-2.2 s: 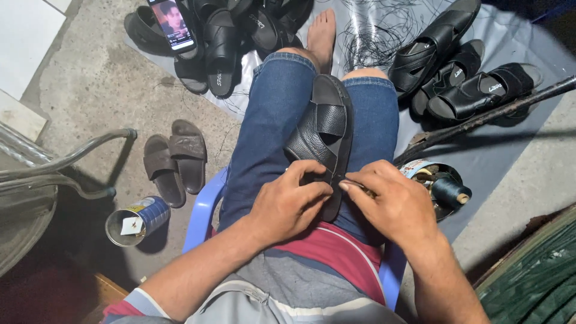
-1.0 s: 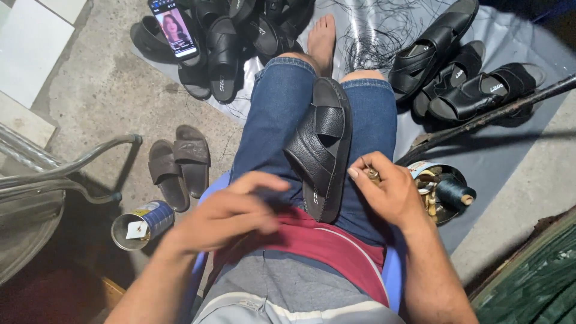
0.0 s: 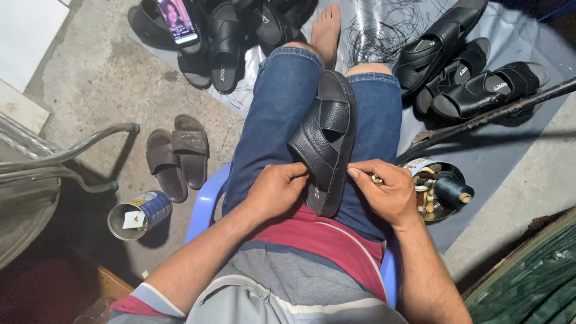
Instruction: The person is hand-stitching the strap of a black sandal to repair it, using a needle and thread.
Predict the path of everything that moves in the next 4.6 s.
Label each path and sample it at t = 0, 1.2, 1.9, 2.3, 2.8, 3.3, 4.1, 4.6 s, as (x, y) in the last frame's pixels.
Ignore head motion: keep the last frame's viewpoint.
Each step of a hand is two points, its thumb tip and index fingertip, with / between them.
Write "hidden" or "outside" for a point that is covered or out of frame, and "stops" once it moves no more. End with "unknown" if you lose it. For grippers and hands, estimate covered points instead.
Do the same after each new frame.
black cross-strap sandal: (327, 142) (350, 153) (363, 155) (371, 160) (378, 163) (374, 162) (326, 149) (329, 142)
brass-handled stitching awl: (376, 179) hidden hidden hidden hidden hidden (348, 216) (367, 211)
left hand: (304, 177)/(312, 175) (335, 207)/(321, 139) (351, 204)/(338, 137) (375, 204)/(370, 167) (381, 139)/(382, 134) (385, 133)/(384, 132) (288, 229)/(284, 225) (247, 200)/(242, 157)
right hand: (352, 167)/(348, 165) (390, 213)/(372, 178) (409, 212)/(381, 180) (414, 210)/(392, 192) (408, 208)/(390, 191) (400, 209)/(381, 187) (317, 221)/(348, 184) (339, 216)/(350, 176)

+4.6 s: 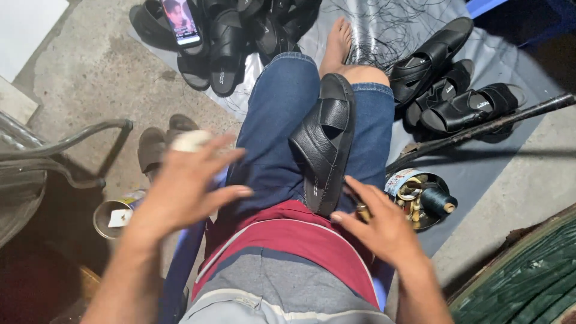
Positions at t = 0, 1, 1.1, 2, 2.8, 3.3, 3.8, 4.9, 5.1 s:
black cross-strap sandal: (327, 143) (328, 137) (328, 137) (329, 140) (330, 137) (330, 133) (328, 126) (329, 136) (331, 137)
brass-handled stitching awl: (362, 211) hidden hidden hidden hidden hidden (385, 167) (377, 180) (376, 182)
black stitching thread: hidden (257, 257) (262, 254) hidden (267, 268) (270, 264) (348, 157) (275, 274) (274, 276)
left hand: (248, 195)/(245, 153) (327, 172)/(322, 171) (327, 173)/(322, 172) (302, 178)/(306, 175) (318, 173)/(307, 169) (328, 170)/(323, 147) (338, 164)/(341, 157) (318, 181)/(323, 172) (306, 175)/(308, 160)
right hand: (335, 214)/(346, 177) (359, 168)/(344, 159) (360, 171)/(344, 158) (346, 174)/(344, 160) (344, 168)/(338, 158) (404, 179)/(373, 152) (359, 167)/(354, 157) (534, 181)/(535, 159) (365, 181)/(369, 164)

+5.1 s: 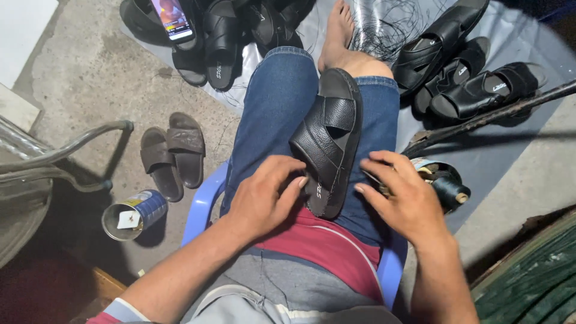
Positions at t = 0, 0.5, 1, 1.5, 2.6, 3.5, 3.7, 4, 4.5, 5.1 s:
black cross-strap sandal: (329, 142) (328, 145) (330, 141) (330, 145) (395, 154) (347, 152) (332, 156) (324, 154) stops
brass-handled stitching awl: (380, 186) (377, 170) (385, 169) (373, 205) (414, 223) (366, 219) (356, 214) (351, 215) (385, 214) hidden
black stitching thread: (275, 286) (349, 160) (352, 160) (267, 282) (354, 157) hidden hidden hidden hidden (284, 286)
left hand: (303, 184)/(306, 167) (271, 223)/(292, 236) (310, 178)/(314, 179) (275, 186)/(280, 186) (380, 210)/(359, 143) (311, 198)/(312, 171) (229, 170)/(234, 184) (243, 178)/(242, 156) (319, 203)/(317, 197) (323, 182)/(318, 189)
right hand: (368, 185)/(372, 167) (352, 163)/(348, 157) (359, 160)/(353, 155) (333, 203)/(367, 169) (395, 218)/(403, 182) (331, 223)/(371, 180) (321, 222)/(357, 175) (317, 225)/(350, 178) (361, 216)/(360, 181) (368, 186)/(343, 172)

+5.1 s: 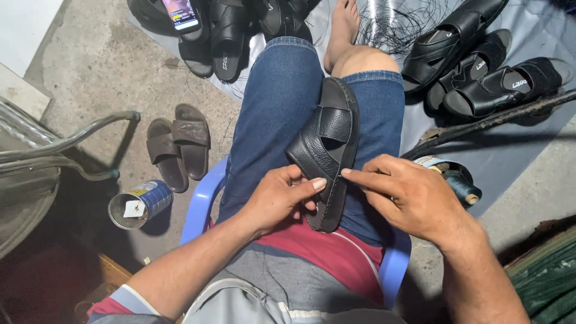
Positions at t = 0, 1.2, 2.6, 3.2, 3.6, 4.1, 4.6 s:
black stitching thread: (279, 286) hidden hidden hidden (300, 184) hidden hidden
left hand: (324, 182)/(318, 188) (321, 180)/(314, 188) (323, 197)/(327, 192) (283, 194)/(288, 191) (297, 189)/(305, 184) (317, 188)/(301, 188) (313, 186)/(310, 162)
right hand: (371, 188)/(345, 173) (368, 187)/(341, 168) (353, 183)/(342, 177) (351, 188)/(346, 175) (350, 182)/(344, 172) (348, 184)/(343, 172) (418, 192)/(387, 163)

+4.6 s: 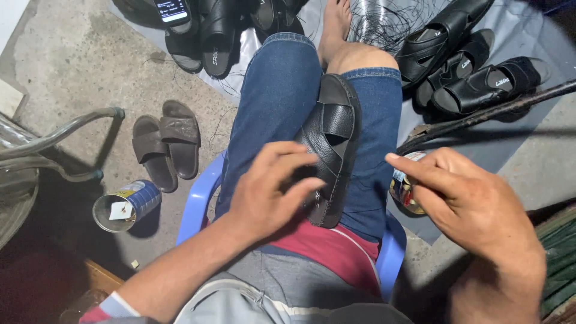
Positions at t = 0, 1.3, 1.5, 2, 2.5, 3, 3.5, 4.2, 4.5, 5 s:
black cross-strap sandal: (330, 147) (330, 140) (332, 141) (329, 149) (327, 153) (330, 153) (329, 153) (331, 155) (329, 156) (341, 153)
brass-handled stitching awl: hidden (407, 196) (397, 179) (479, 200) outside (392, 190) (384, 179) (388, 185) (384, 188) (372, 214)
left hand: (319, 183)/(316, 159) (360, 178)/(358, 168) (357, 178)/(359, 171) (333, 204)/(339, 198) (328, 204)/(333, 198) (303, 197)/(308, 185) (199, 212)/(225, 225) (315, 182)/(313, 190) (310, 179)/(316, 186) (295, 193)/(286, 160)
right hand: (421, 186)/(391, 159) (377, 212)/(380, 156) (369, 178)/(369, 160) (364, 184)/(364, 175) (514, 185)/(525, 177) (363, 190)/(366, 171) (362, 176)/(359, 173) (360, 177)/(360, 173) (356, 177)/(356, 174) (348, 210)/(370, 174)

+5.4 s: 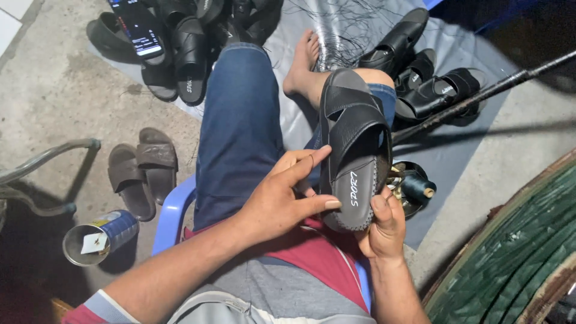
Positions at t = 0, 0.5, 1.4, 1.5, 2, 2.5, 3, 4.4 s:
black cross-strap sandal: (353, 150) (333, 145) (291, 135) stops
brass-handled stitching awl: (342, 211) (352, 226) (337, 172) (336, 165) hidden hidden hidden hidden
black stitching thread: (312, 161) (288, 160) hidden hidden hidden hidden hidden hidden
left hand: (333, 204)/(326, 150) (311, 203)/(304, 149) (278, 183)/(272, 158) (286, 185)/(274, 160) (290, 174)/(285, 161) (295, 168)/(293, 170) (298, 172)/(296, 175) (271, 163)/(265, 162)
right hand: (374, 193)/(364, 173) (350, 187)/(346, 167) (340, 176)/(329, 156) (340, 174)/(329, 154) (327, 162)/(314, 154) (327, 164)/(312, 154) (314, 158)/(309, 152) (367, 158)/(340, 137)

